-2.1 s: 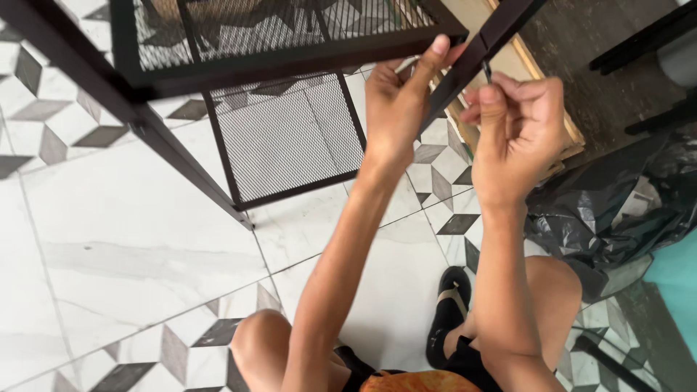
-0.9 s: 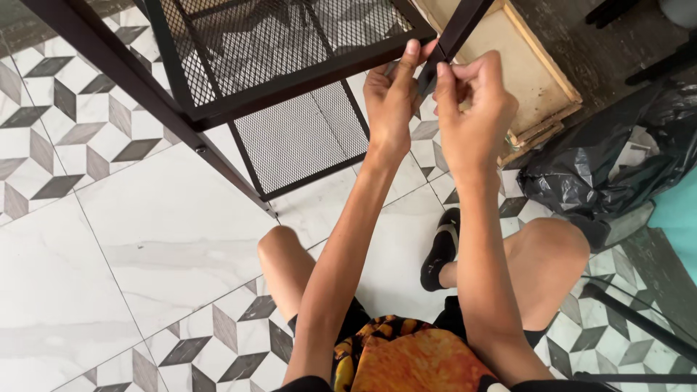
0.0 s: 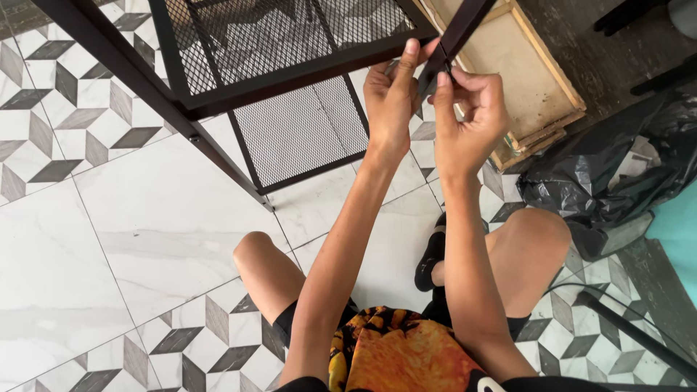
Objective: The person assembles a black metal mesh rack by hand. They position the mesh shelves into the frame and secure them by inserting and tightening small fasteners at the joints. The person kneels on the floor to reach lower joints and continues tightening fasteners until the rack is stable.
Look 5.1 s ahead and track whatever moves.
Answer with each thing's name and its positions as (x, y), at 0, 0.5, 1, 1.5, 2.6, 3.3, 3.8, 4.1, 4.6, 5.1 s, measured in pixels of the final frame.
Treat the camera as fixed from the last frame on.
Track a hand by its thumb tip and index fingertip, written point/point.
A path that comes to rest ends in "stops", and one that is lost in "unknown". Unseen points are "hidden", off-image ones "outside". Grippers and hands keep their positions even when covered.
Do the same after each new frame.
black metal mesh rack: (283, 30) (284, 31) (283, 34) (286, 40) (281, 46) (285, 40) (282, 38) (281, 40) (279, 47) (277, 47)
small black screw: (450, 68) (449, 62) (439, 67) hidden (435, 81) (438, 82) (441, 83) (435, 83) (429, 84) (423, 86)
left hand: (410, 43)/(422, 52) (410, 45)/(421, 50) (405, 54)/(421, 61) (406, 60)/(420, 64) (399, 65)/(412, 69) (400, 70)/(409, 72) (404, 68)/(414, 71) (400, 69)/(412, 73) (395, 75)/(407, 75) (392, 75)/(402, 74)
right hand: (443, 76)/(453, 76) (445, 69)/(455, 75) (435, 70)/(444, 81) (446, 71)/(442, 85) (430, 80)/(443, 91) (439, 82)/(428, 96) (433, 88)/(448, 88) (431, 89)/(445, 94) (434, 79)/(436, 98) (421, 89)/(435, 89)

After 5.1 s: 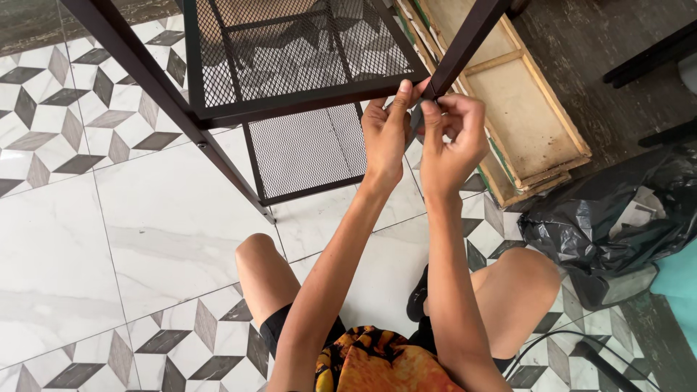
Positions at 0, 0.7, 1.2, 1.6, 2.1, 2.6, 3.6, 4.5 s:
black metal mesh rack: (296, 46) (325, 46) (333, 44) (331, 43) (323, 43) (321, 43) (315, 49) (298, 50)
small black screw: (433, 99) (462, 110) (478, 106) (478, 103) (469, 98) (469, 92) (445, 102) (431, 99)
left hand: (405, 85)/(414, 85) (428, 89)/(438, 92) (442, 84)/(453, 84) (443, 76)/(455, 79) (432, 83)/(446, 88) (428, 79)/(445, 92) (407, 78)/(417, 114) (415, 104)/(406, 77)
right hand: (431, 102)/(445, 103) (448, 108)/(475, 105) (465, 101)/(484, 112) (466, 99)/(484, 109) (457, 98)/(475, 105) (459, 92)/(464, 111) (416, 135)/(420, 128) (439, 138)/(445, 148)

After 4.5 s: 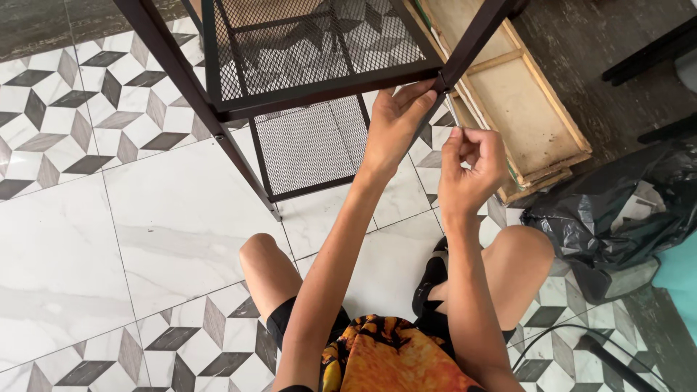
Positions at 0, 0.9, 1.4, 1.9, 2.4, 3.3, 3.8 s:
black metal mesh rack: (314, 44) (311, 38) (312, 42) (308, 32) (316, 33) (326, 23) (330, 27)
small black screw: (446, 90) (444, 89) (445, 94) (449, 91) (461, 90) (467, 94) (468, 91)
silver hex key: (453, 112) (450, 107) (451, 110) (457, 107) (466, 105) (473, 108) (473, 104)
left hand: (430, 96)/(420, 70) (421, 93)/(417, 68) (420, 95)/(419, 90) (427, 71)/(423, 62) (428, 65)/(441, 67) (441, 65)/(448, 65) (435, 65)/(450, 70)
right hand: (455, 129)/(461, 139) (464, 122)/(460, 126) (463, 123)/(445, 137) (458, 113)/(447, 131) (469, 110)/(459, 129) (477, 113)/(465, 131) (475, 109)/(470, 131)

